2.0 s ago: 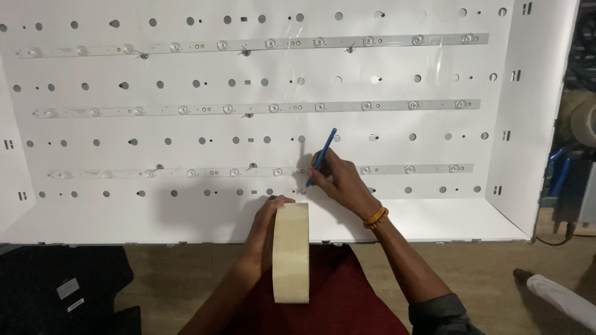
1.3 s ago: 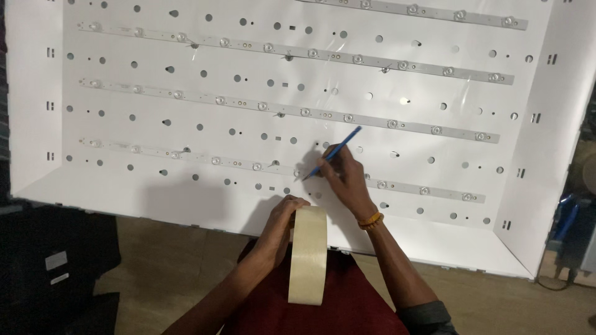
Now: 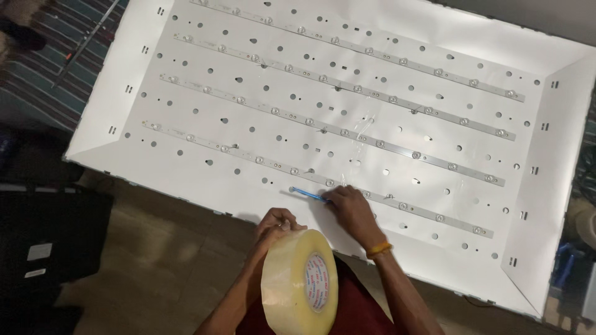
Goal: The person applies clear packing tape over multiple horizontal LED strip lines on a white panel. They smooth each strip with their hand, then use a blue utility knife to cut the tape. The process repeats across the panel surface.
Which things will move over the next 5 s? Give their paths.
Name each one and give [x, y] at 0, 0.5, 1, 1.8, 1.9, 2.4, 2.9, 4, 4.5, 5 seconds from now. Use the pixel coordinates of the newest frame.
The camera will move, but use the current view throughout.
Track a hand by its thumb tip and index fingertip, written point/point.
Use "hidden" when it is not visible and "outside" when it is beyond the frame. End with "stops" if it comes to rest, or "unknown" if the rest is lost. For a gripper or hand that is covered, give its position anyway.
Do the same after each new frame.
large roll of clear packing tape: [300, 282] [270, 273] [256, 271] [316, 265] [336, 260] [418, 240] [416, 188] [436, 131] stops
blue utility knife: [317, 197] [426, 180] [404, 181] [309, 179] stops
left hand: [289, 224]/[291, 216] [259, 213]/[265, 200] [255, 206]/[255, 203] [323, 200]/[320, 202] [347, 195]/[344, 197] [417, 181]/[413, 183] [470, 48]/[458, 51] [449, 22]/[442, 20] [452, 32]/[461, 17] [443, 72]/[446, 54]
right hand: [329, 204]/[327, 197] [419, 185]/[428, 185] [400, 192]/[405, 184] [319, 322]/[324, 278] [340, 310]/[345, 271] [433, 262]/[423, 248] [419, 205]/[416, 196] [445, 124]/[435, 129] [448, 126]/[438, 130] [450, 127]/[436, 134]

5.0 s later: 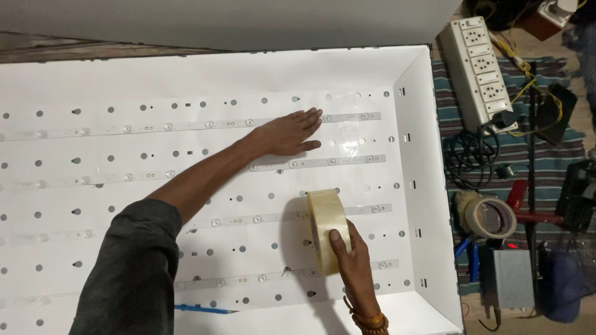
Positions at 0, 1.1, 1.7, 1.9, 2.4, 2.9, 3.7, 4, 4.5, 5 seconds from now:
large roll of clear packing tape: [329, 232] [329, 274] [331, 268] [337, 307] [333, 322] [343, 331] outside outside outside outside
left hand: [319, 146]/[318, 120] [321, 182]/[321, 149] [324, 222]/[326, 188] [324, 220]/[325, 185] [323, 263]/[328, 232] [322, 265]/[333, 240] [321, 333]/[334, 271] [320, 326]/[334, 269] outside/[329, 306] outside
right hand: [334, 231]/[332, 220] [336, 269]/[335, 255] [337, 291]/[335, 269] [341, 314]/[344, 294] [341, 331]/[345, 308] outside/[353, 317] outside outside outside [339, 318]/[342, 306]

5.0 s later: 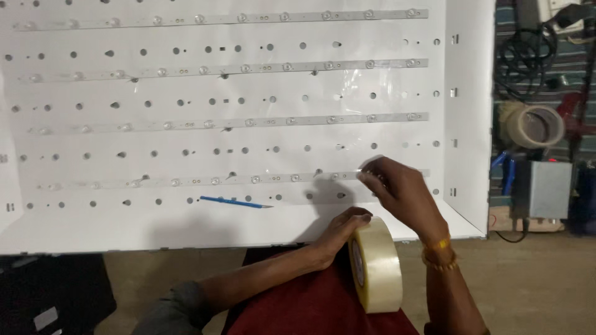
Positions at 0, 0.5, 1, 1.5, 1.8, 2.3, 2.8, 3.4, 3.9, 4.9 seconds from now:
large roll of clear packing tape: [375, 265] [374, 259] [379, 265] [378, 262] [378, 262] [376, 262] [373, 265] [354, 260] [356, 275] [342, 253]
blue utility knife: [236, 202] [225, 200] [383, 142] [369, 177] [372, 177] [391, 161] [392, 154] stops
left hand: [367, 219]/[371, 217] [351, 211]/[364, 213] [359, 219]/[367, 218] [358, 215]/[366, 216] [358, 215]/[366, 216] [360, 217]/[369, 217] [363, 219]/[371, 220] [352, 211]/[368, 217] [353, 224]/[370, 229] [317, 205]/[328, 185]
right hand: [359, 183]/[363, 176] [236, 207]/[225, 192] [373, 154]/[378, 147] [366, 185]/[375, 181] [364, 183]/[375, 183] [389, 172]/[396, 165] [391, 249]/[385, 236] [389, 200]/[383, 209] [364, 185]/[366, 198] [342, 279]/[348, 245]

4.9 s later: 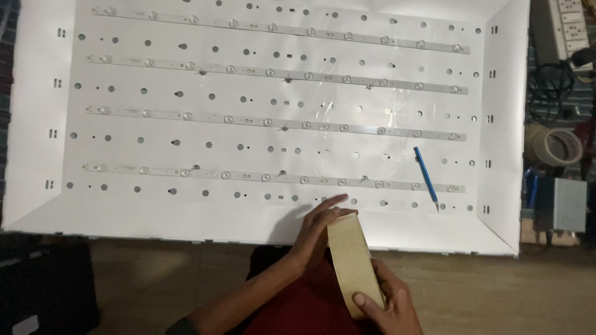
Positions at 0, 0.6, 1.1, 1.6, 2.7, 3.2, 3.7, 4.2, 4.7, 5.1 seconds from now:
large roll of clear packing tape: [355, 265] [298, 236] [247, 206] [210, 166] [212, 93] [211, 97] [208, 124] [208, 160] [207, 160] [201, 202]
left hand: [336, 212]/[346, 197] [274, 187]/[283, 183] [238, 151]/[244, 150] [218, 47]/[217, 49] outside [232, 39]/[241, 9] [233, 59]/[247, 34] [217, 113]/[235, 88] [195, 155]/[229, 124] [193, 166]/[226, 123]
right hand: [353, 291]/[359, 260] [301, 263]/[305, 233] [244, 234]/[255, 208] [210, 185]/[235, 170] [204, 82]/[215, 88] [205, 87]/[226, 92] [200, 115]/[222, 117] [195, 164]/[225, 157] [187, 175]/[219, 163] [192, 198]/[216, 192]

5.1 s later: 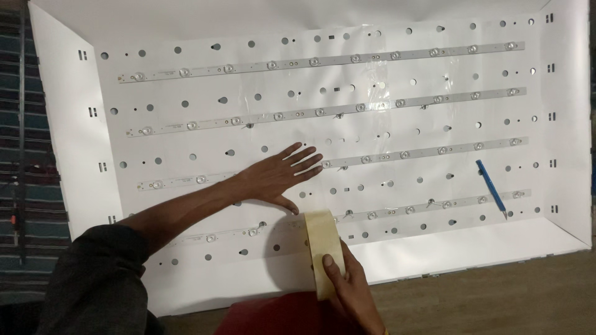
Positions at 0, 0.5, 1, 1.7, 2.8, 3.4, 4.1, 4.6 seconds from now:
large roll of clear packing tape: [325, 254] [323, 240] [329, 274] [342, 307] [317, 320] [313, 325] [318, 320] [318, 324]
blue utility knife: [492, 189] [492, 189] [492, 189] [492, 189] [492, 189] [489, 167] [302, 223] [317, 222]
left hand: [294, 216]/[315, 165] [299, 247]/[319, 190] [300, 224]/[319, 188] [302, 243]/[324, 208] [294, 263]/[306, 265] [284, 270]/[300, 271] [289, 270]/[306, 270] [289, 271]/[304, 272]
right hand: [325, 255]/[327, 238] [322, 266]/[329, 236] [330, 281]/[343, 254] [345, 301]/[348, 284] [352, 310]/[342, 280] [468, 170]/[477, 165] [297, 228]/[300, 220] [312, 223]/[317, 216]

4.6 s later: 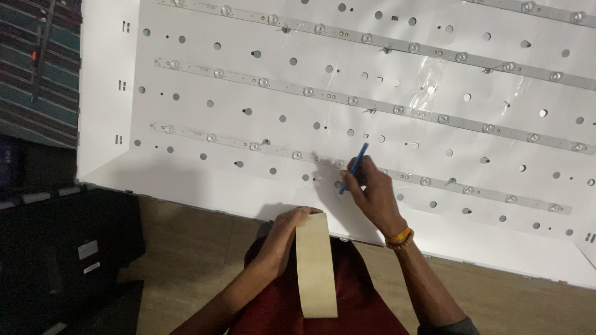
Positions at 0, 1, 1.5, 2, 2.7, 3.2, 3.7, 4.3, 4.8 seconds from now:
large roll of clear packing tape: [317, 265] [318, 253] [320, 236] [265, 206] [246, 87] [241, 44] [242, 40] [247, 41] [241, 135]
blue utility knife: [353, 169] [336, 167] [367, 173] stops
left hand: [305, 208]/[318, 217] [300, 204]/[318, 202] [297, 183]/[316, 184] [254, 142]/[261, 142] outside outside outside [235, 56]/[272, 25] [236, 81]/[276, 33]
right hand: [345, 171]/[352, 167] [341, 170]/[341, 163] [336, 243]/[337, 220] [266, 242]/[280, 205] [229, 81]/[249, 81] [232, 28]/[253, 40] [227, 32]/[256, 36] [242, 30]/[259, 39] [237, 125]/[254, 127]

